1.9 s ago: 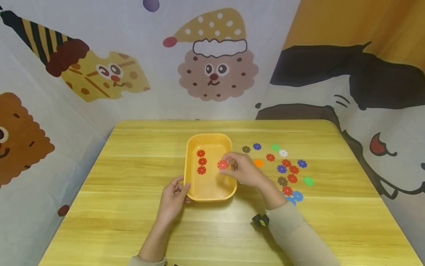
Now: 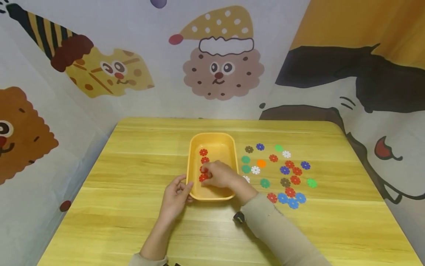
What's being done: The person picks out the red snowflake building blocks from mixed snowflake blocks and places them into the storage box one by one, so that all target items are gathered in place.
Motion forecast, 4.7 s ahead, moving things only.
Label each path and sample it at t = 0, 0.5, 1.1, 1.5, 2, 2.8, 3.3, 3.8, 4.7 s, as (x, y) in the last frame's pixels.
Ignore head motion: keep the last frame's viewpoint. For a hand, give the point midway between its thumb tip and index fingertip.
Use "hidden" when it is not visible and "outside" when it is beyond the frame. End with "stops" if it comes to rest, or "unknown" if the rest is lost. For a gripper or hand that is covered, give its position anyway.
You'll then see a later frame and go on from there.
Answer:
right hand: (202, 181) (201, 171) (214, 165) (230, 165) (242, 169) (258, 179) (267, 183) (271, 199) (271, 194)

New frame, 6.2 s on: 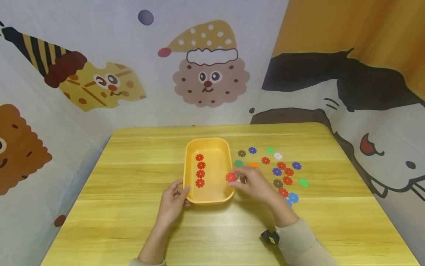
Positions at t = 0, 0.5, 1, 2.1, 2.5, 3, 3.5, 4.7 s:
red snowflake block: (231, 177) (217, 177) (209, 179) (201, 193) stops
right hand: (229, 180) (215, 181) (206, 182) (198, 194) (200, 180) (222, 170) (236, 164) (257, 159)

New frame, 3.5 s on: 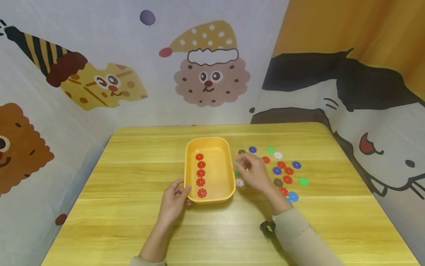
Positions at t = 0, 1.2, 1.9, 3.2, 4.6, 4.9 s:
red snowflake block: (266, 160) hidden (266, 159) (264, 160) (242, 152) (235, 150)
right hand: (236, 163) (258, 158) (265, 158) (263, 163) (240, 154) (234, 152)

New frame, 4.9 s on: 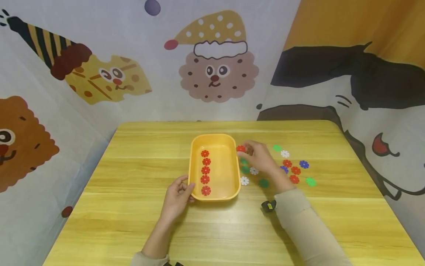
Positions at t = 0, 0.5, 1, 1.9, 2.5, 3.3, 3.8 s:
red snowflake block: (241, 149) (231, 148) (222, 147) (218, 155) stops
right hand: (239, 150) (230, 149) (221, 148) (217, 149) (234, 136) (249, 148) (261, 150)

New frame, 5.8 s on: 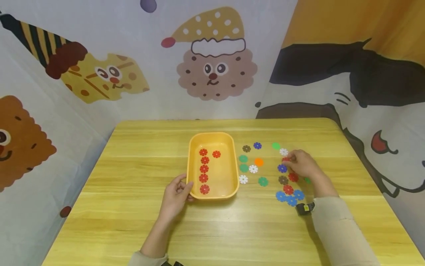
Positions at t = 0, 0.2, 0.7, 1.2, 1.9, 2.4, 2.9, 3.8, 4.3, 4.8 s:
red snowflake block: (286, 160) (287, 158) (288, 158) (278, 154) (260, 153) (246, 149) (230, 152) (217, 154) (216, 158) (214, 160)
right hand: (287, 161) (287, 159) (286, 160) (277, 156) (259, 154) (244, 152) (229, 153) (215, 156) (215, 161) (214, 161)

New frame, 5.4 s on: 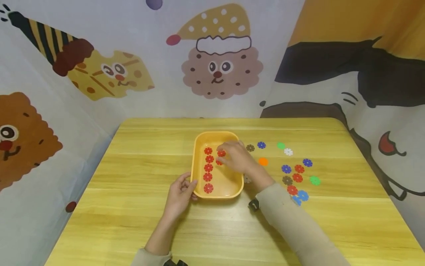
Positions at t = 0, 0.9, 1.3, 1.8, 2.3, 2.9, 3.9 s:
right hand: (218, 155) (245, 149) (256, 152) (265, 155) (276, 156) (290, 160) (299, 169)

